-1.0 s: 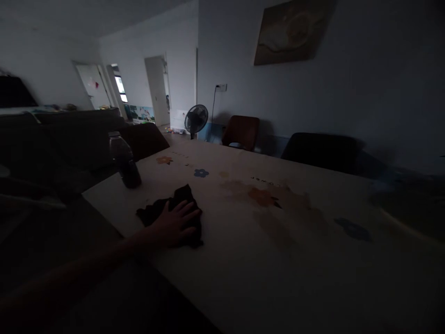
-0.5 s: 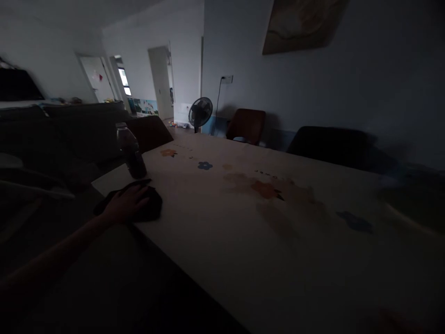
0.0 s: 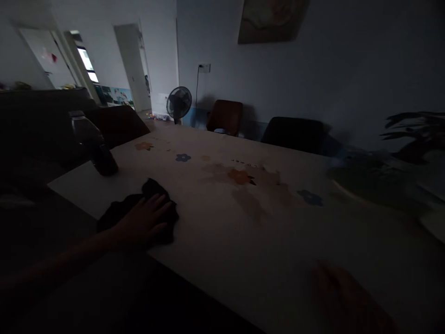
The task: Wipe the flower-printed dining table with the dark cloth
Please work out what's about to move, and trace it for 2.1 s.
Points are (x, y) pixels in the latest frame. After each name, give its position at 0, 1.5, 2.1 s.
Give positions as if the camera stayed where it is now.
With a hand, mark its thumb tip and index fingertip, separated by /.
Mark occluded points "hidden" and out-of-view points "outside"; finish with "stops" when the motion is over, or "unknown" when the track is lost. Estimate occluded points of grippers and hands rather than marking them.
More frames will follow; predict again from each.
dark cloth: (142, 215) (219, 206) (189, 194)
left hand: (164, 223)/(171, 204) (233, 207)/(237, 198) (205, 197)/(206, 191)
right hand: (314, 271)/(314, 267) (354, 278)/(356, 269) (348, 279)/(346, 268)

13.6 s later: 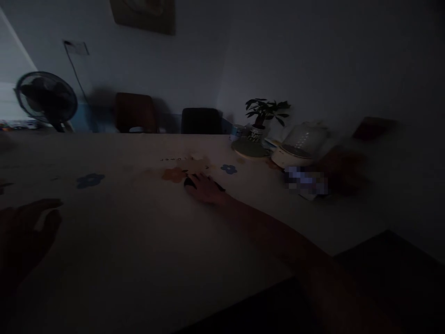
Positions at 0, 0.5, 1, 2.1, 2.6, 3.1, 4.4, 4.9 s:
dark cloth: (202, 186) (119, 186) (73, 189) (220, 168) (186, 166) (150, 165) (222, 175) (230, 171)
right hand: (185, 185)/(187, 175) (89, 194)/(97, 180) (38, 197)/(45, 190) (213, 166)/(213, 163) unknown

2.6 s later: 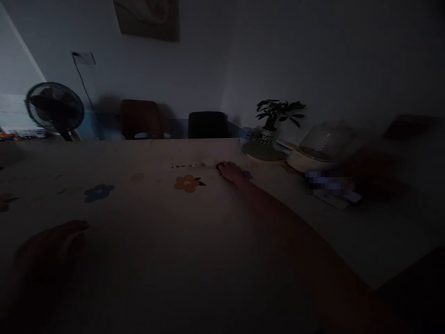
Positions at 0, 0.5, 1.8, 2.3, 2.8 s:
dark cloth: (197, 174) (159, 173) (236, 182) (244, 177) (213, 161)

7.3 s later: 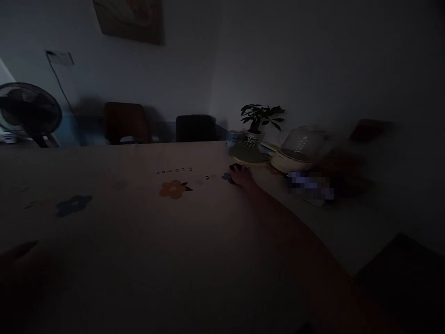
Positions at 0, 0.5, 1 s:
dark cloth: (238, 172) (202, 166) (78, 194)
right hand: (227, 173)/(231, 173) (193, 164)/(197, 161) (45, 209)/(59, 198)

